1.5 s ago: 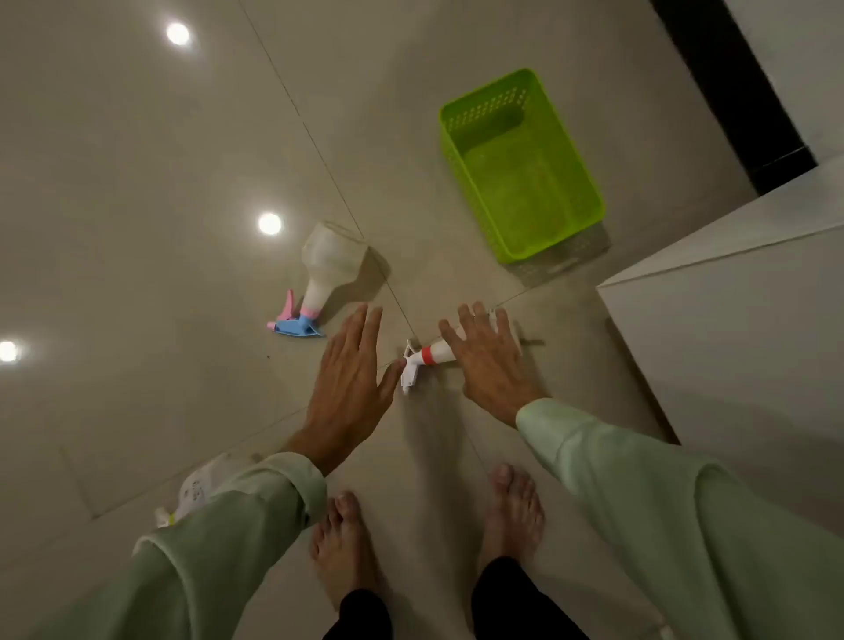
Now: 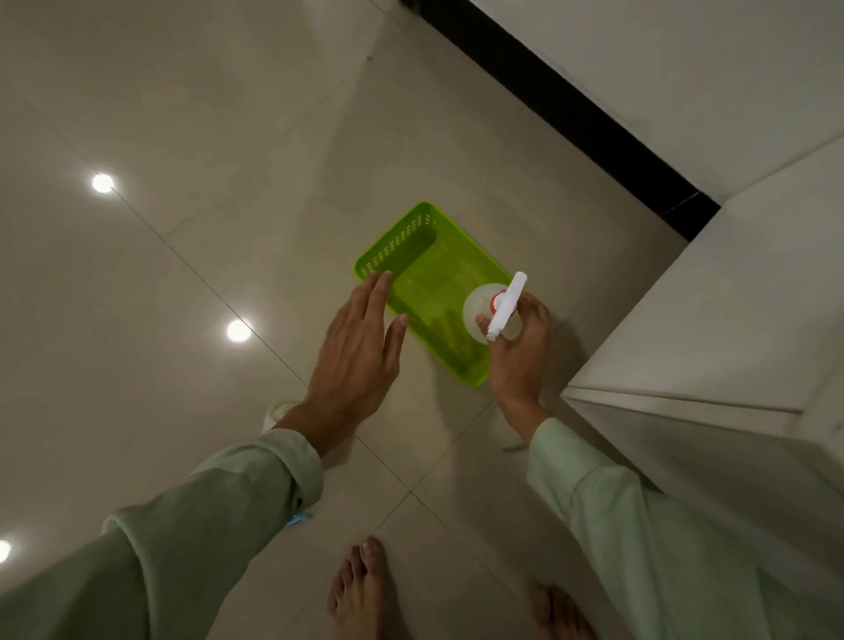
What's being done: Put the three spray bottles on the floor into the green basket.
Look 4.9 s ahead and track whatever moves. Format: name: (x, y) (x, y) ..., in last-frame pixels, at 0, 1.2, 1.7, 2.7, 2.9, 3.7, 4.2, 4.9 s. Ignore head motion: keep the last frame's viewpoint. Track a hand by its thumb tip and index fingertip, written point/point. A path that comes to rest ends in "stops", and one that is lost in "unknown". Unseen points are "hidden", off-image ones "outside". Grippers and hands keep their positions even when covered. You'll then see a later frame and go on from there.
spray bottle with blue and pink trigger: (280, 417) (280, 417) (280, 417) (297, 440) (298, 406) (415, 245) (423, 259) (425, 259)
left hand: (405, 314)/(385, 270) (369, 390)/(340, 331) (218, 622)/(165, 559) (179, 498)/(156, 476) (131, 474)/(114, 446) (299, 291)/(280, 260) (322, 301)/(305, 272) (256, 401)/(229, 357)
right hand: (477, 322)/(501, 301) (472, 408)/(494, 359) (364, 530)/(343, 450) (311, 452)/(283, 434) (301, 435)/(280, 394) (392, 252)/(420, 228) (403, 264)/(433, 252) (370, 354)/(406, 310)

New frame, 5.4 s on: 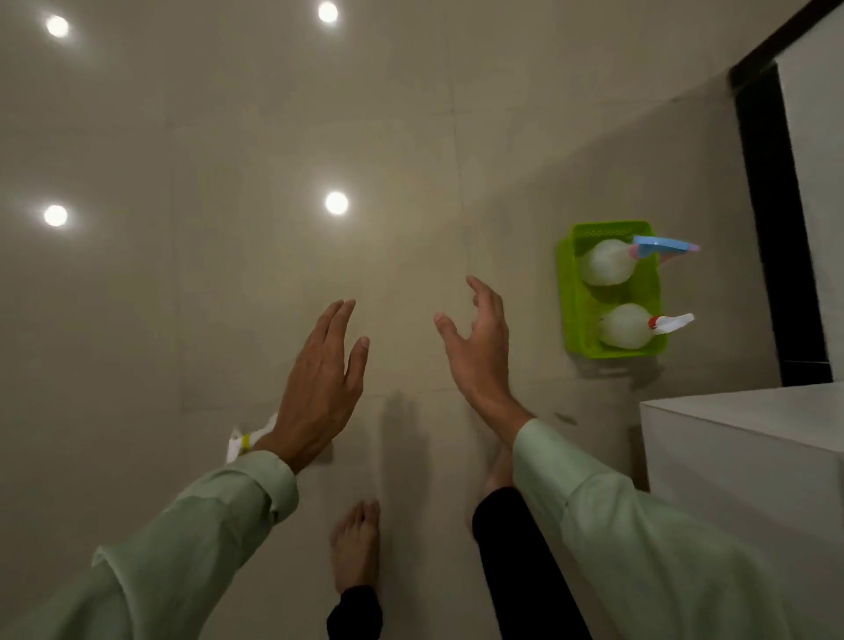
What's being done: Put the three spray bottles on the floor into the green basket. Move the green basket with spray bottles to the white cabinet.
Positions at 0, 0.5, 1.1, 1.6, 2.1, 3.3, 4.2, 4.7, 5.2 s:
spray bottle with white trigger and red collar: (633, 326) (633, 326) (633, 326) (633, 326) (633, 326) (633, 326) (633, 326) (637, 321) (743, 266)
spray bottle with blue and pink trigger: (616, 260) (616, 260) (616, 260) (616, 260) (616, 260) (616, 260) (616, 260) (617, 246) (695, 161)
spray bottle with yellow trigger: (262, 434) (262, 434) (266, 442) (316, 368) (589, 301) (612, 285) (618, 285) (604, 289) (685, 231)
green plastic basket: (613, 290) (613, 290) (613, 290) (613, 290) (613, 290) (613, 290) (613, 290) (604, 288) (678, 228)
left hand: (365, 339)/(350, 300) (159, 504)/(144, 466) (184, 494)/(166, 470) (228, 451)/(211, 418) (499, 320)/(480, 270) (572, 248)/(586, 220) (593, 238)/(598, 210) (580, 234)/(593, 230) (619, 152)/(634, 144)
right hand: (441, 315)/(469, 278) (244, 462)/(251, 402) (280, 467)/(256, 419) (298, 406)/(323, 355) (547, 323)/(606, 282) (595, 295)/(619, 300) (617, 345)/(635, 356) (602, 356)/(627, 345) (703, 326)/(739, 300)

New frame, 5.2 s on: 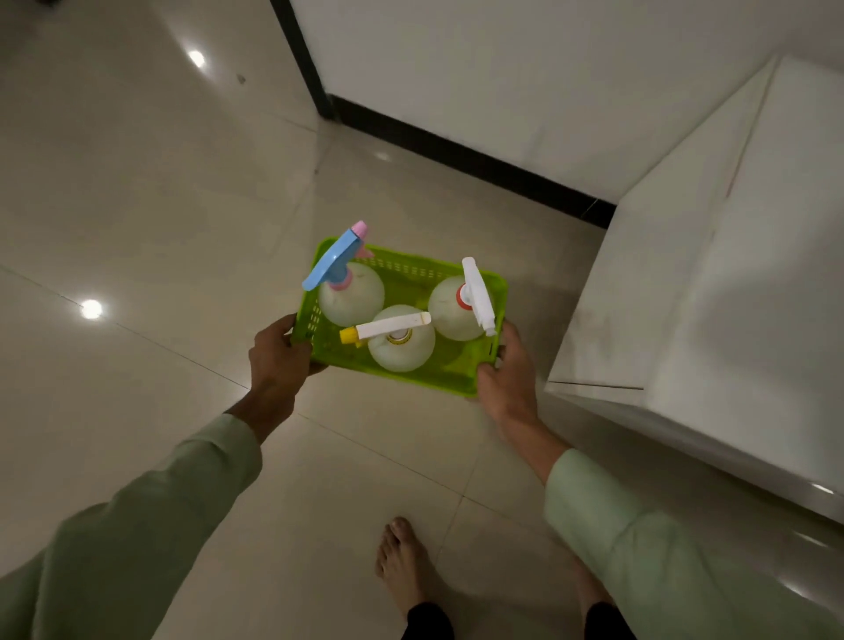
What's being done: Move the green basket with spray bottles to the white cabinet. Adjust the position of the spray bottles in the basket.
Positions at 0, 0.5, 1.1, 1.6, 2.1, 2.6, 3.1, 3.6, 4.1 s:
spray bottle with white trigger and red collar: (458, 306) (707, 273) outside outside outside stops
spray bottle with blue and pink trigger: (348, 290) (476, 235) outside outside outside outside outside outside outside
spray bottle with yellow trigger: (401, 338) (585, 334) outside outside outside outside outside outside outside
green plastic basket: (401, 318) (572, 293) outside outside outside stops
left hand: (303, 351)/(307, 322) (381, 348)/(395, 271) outside/(840, 335) outside outside outside outside outside outside
right hand: (489, 373)/(485, 322) (758, 414)/(756, 300) outside outside outside outside outside outside outside

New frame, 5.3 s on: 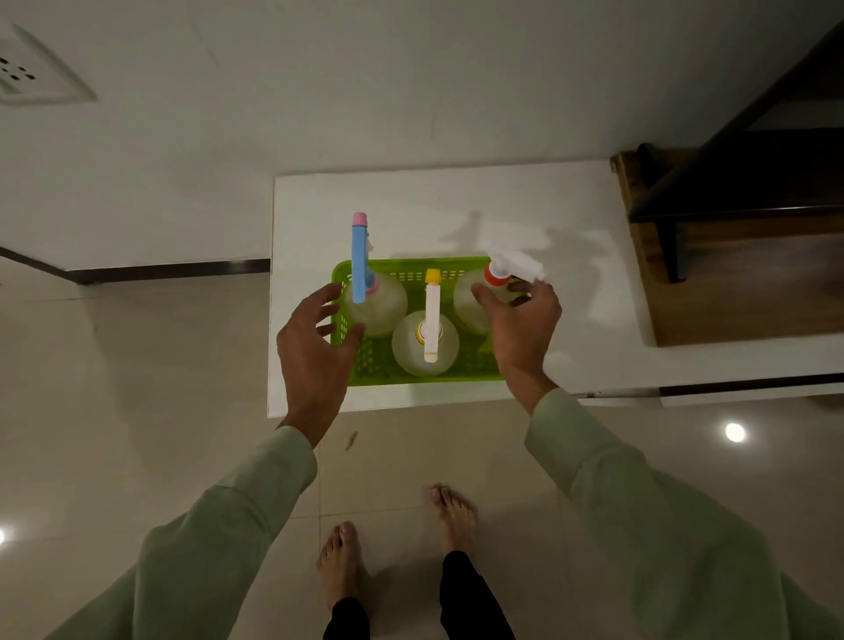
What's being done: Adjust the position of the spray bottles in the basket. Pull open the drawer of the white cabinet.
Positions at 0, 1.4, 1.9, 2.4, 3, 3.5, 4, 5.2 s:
white cabinet drawer: hidden hidden hidden hidden (421, 414) (421, 414) (418, 396) (473, 466)
left hand: (365, 323)/(338, 285) (360, 323)/(333, 285) (335, 347)/(333, 314) (331, 350)/(314, 317) (320, 442)/(317, 434) (352, 425)/(355, 421) (341, 407)/(360, 404) (400, 531)/(395, 509)
right hand: (472, 286)/(505, 269) (472, 300)/(493, 268) (511, 330)/(527, 284) (509, 337)/(523, 291) (478, 441)/(475, 437) (469, 411)/(463, 409) (485, 392)/(463, 385) (480, 515)/(480, 506)

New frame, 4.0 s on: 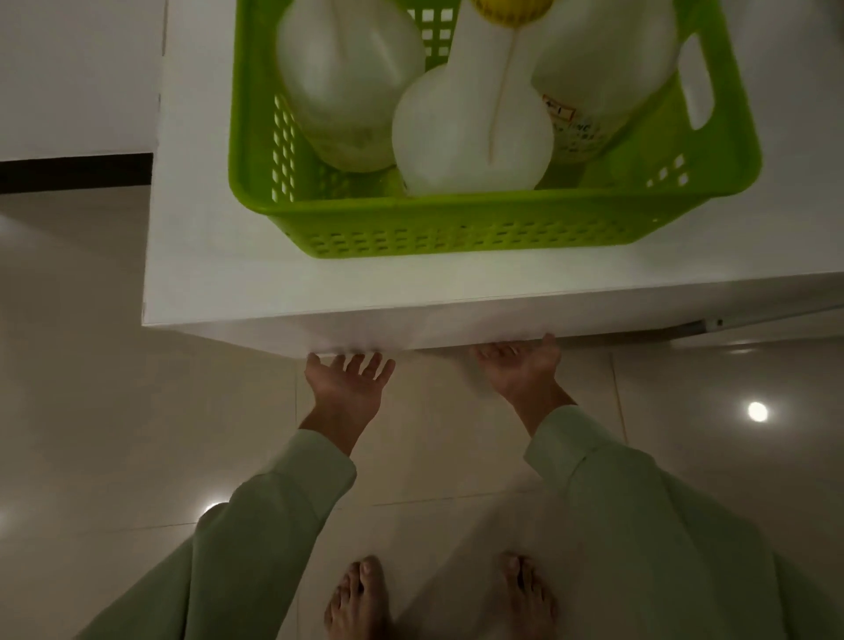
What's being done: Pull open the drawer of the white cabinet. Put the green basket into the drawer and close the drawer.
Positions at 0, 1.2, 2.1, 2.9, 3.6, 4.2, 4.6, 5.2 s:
spray bottle with white trigger and red collar: (600, 66) (600, 66) (600, 66) (600, 66) (600, 66) (600, 66) (623, 12) outside
spray bottle with blue and pink trigger: (350, 73) (350, 73) (350, 73) (350, 73) (350, 73) (350, 73) (345, 33) (354, 221)
spray bottle with yellow trigger: (475, 119) (475, 119) (475, 119) (475, 119) (475, 119) (475, 119) (489, 96) (646, 400)
green plastic basket: (488, 125) (488, 125) (488, 125) (488, 125) (488, 125) (488, 125) (489, 78) (611, 295)
white cabinet drawer: (442, 326) (602, 418) (569, 460) (578, 508) (570, 521) stops
left hand: (320, 348)/(350, 349) (429, 567)/(418, 517) outside/(449, 589) outside outside/(445, 553) (281, 116)/(199, 96) (235, 193)/(286, 119) (198, 605)/(189, 339)
right hand: (541, 326)/(504, 319) (602, 526)/(604, 508) (648, 627)/(612, 585) outside (839, 630)/(808, 486) (717, 64)/(760, 39) (753, 143)/(689, 92) outside

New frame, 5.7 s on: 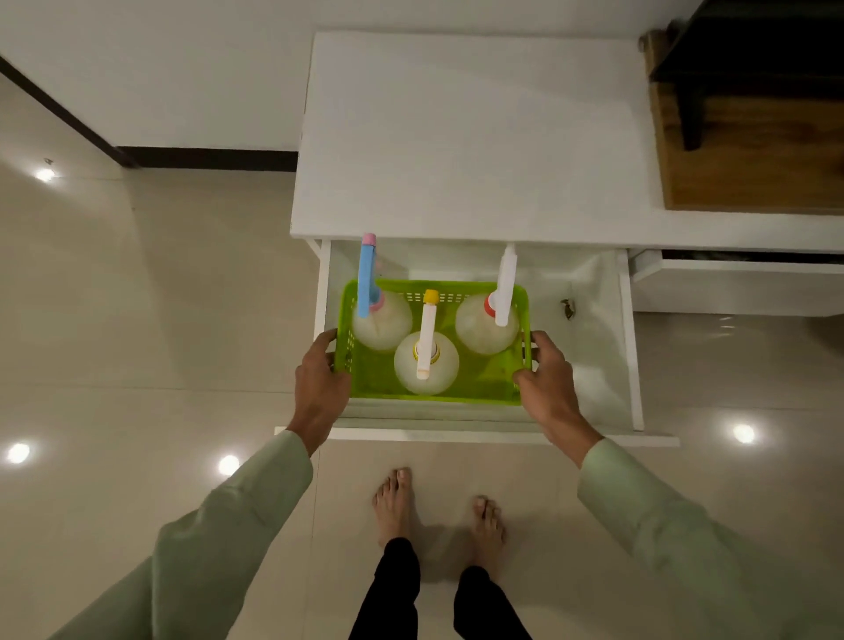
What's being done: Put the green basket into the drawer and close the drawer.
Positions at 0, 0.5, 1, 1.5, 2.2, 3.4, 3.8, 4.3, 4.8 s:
spray bottle with white trigger and red collar: (489, 318) (472, 338) (486, 345) (491, 354) stops
spray bottle with blue and pink trigger: (380, 317) (392, 337) (412, 343) (417, 353) stops
spray bottle with yellow trigger: (426, 360) (426, 367) (449, 371) (454, 382) stops
green plastic basket: (433, 343) (432, 353) (448, 361) (454, 369) stops
left hand: (337, 372)/(345, 332) (359, 368)/(361, 356) (383, 377)/(381, 367) (386, 387)/(386, 377) (427, 378)/(413, 340) (423, 389)/(394, 336) (409, 398)/(377, 345) (408, 394)/(379, 345) (407, 435)/(398, 408)
right hand: (524, 378)/(517, 345) (497, 372)/(497, 356) (505, 369)/(508, 361) (509, 376)/(515, 370) (488, 381)/(502, 341) (522, 384)/(532, 368) (455, 377)/(467, 378) (452, 384)/(470, 379) (508, 448)/(516, 424)

